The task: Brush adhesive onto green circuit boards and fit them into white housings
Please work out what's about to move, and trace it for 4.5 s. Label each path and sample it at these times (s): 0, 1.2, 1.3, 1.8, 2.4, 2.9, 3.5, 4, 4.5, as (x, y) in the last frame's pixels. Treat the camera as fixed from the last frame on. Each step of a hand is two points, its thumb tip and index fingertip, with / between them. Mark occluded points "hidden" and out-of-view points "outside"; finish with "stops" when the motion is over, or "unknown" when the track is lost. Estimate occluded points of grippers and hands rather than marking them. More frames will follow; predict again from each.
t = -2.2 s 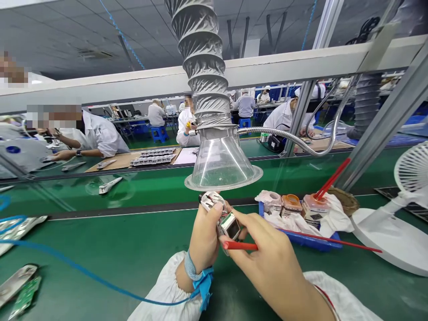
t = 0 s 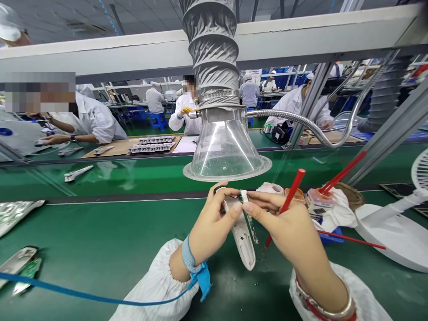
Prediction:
red-handled brush: (285, 207) (268, 238) (268, 239) (281, 237) (283, 247) (275, 249) (262, 213) (248, 214) (256, 226)
white plastic housing: (239, 228) (226, 217) (227, 217) (236, 217) (233, 219) (235, 213) (229, 223) stops
green circuit board: (249, 218) (234, 210) (235, 211) (242, 206) (241, 206) (241, 207) (229, 216) (233, 215) (231, 218)
left hand: (238, 204)/(240, 194) (227, 211)/(244, 209) (227, 211)/(244, 210) (232, 211)/(215, 173) (230, 205)/(232, 185) (232, 207)/(229, 189) (231, 196)/(228, 189) (232, 200)/(221, 179) (230, 199)/(226, 182)
right hand: (244, 204)/(244, 193) (236, 218)/(238, 210) (235, 218)/(238, 213) (241, 214)/(244, 207) (244, 215)/(247, 209) (243, 217)/(245, 213) (237, 216)/(233, 204) (231, 230)/(233, 190) (236, 237)/(227, 196)

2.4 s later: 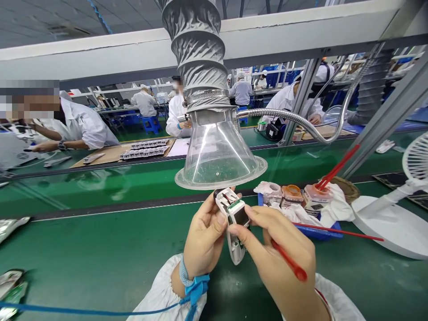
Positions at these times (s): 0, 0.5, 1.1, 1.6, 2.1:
red-handled brush: (284, 256) (276, 258) (260, 217) (246, 219) (255, 231)
green circuit board: (238, 213) (238, 213) (227, 222) (231, 221) (229, 224)
left hand: (227, 213)/(228, 190) (228, 215)/(224, 195) (228, 202)/(224, 193) (229, 206)/(217, 183) (227, 205)/(221, 187)
right hand: (242, 222)/(245, 215) (241, 224)/(243, 221) (235, 221)/(230, 209) (229, 237)/(230, 194) (235, 244)/(224, 201)

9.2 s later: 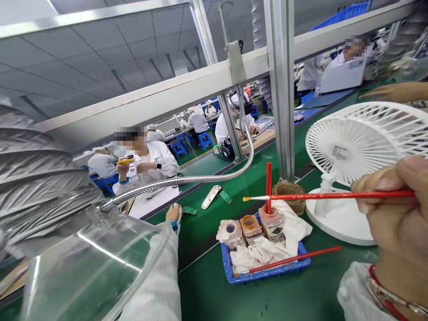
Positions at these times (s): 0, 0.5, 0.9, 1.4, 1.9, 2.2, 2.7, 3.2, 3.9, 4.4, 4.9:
red-handled brush: hidden hidden (346, 197) (271, 250) outside outside outside (269, 219) (253, 220) (250, 222) (244, 215)
white plastic housing: (211, 196) (211, 196) (193, 229) hidden hidden hidden hidden hidden hidden hidden hidden
green circuit board: (225, 197) (225, 197) (211, 225) outside hidden hidden hidden hidden hidden hidden hidden

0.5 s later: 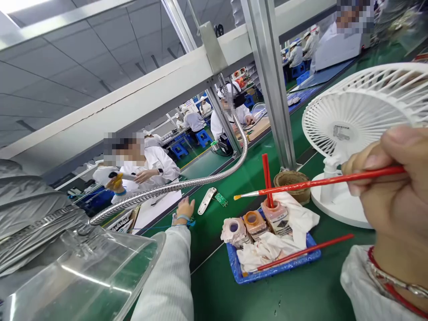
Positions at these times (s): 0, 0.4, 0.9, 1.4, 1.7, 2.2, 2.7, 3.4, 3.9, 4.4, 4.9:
red-handled brush: hidden (350, 189) (266, 263) hidden outside hidden (266, 221) (250, 221) (247, 224) (242, 216) (245, 235)
white plastic housing: (207, 201) (186, 241) hidden hidden hidden hidden hidden hidden hidden hidden hidden
green circuit board: (221, 200) (204, 235) hidden hidden hidden hidden hidden hidden hidden hidden hidden

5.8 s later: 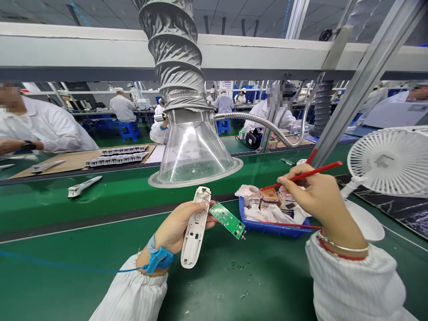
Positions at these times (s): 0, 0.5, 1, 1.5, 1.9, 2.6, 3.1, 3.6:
red-handled brush: (301, 176) (308, 176) (312, 189) (321, 211) (341, 189) (277, 216) (273, 217) (271, 215)
white plastic housing: (196, 227) (196, 228) (197, 227) (197, 228) (196, 226) (185, 225) (186, 225) (185, 220)
green circuit board: (227, 220) (228, 220) (229, 221) (230, 223) (228, 218) (217, 211) (218, 213) (212, 207)
left hand: (207, 204)/(214, 202) (207, 203)/(214, 202) (209, 205)/(216, 204) (209, 206)/(217, 206) (206, 204)/(214, 200) (196, 198)/(202, 193) (197, 199)/(204, 196) (195, 195)/(200, 195)

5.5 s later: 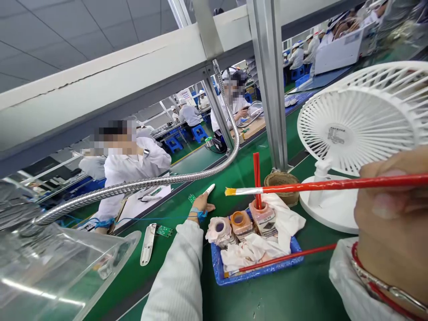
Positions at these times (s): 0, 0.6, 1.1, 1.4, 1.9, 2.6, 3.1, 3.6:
green circuit board: hidden (144, 296) outside outside outside outside outside outside

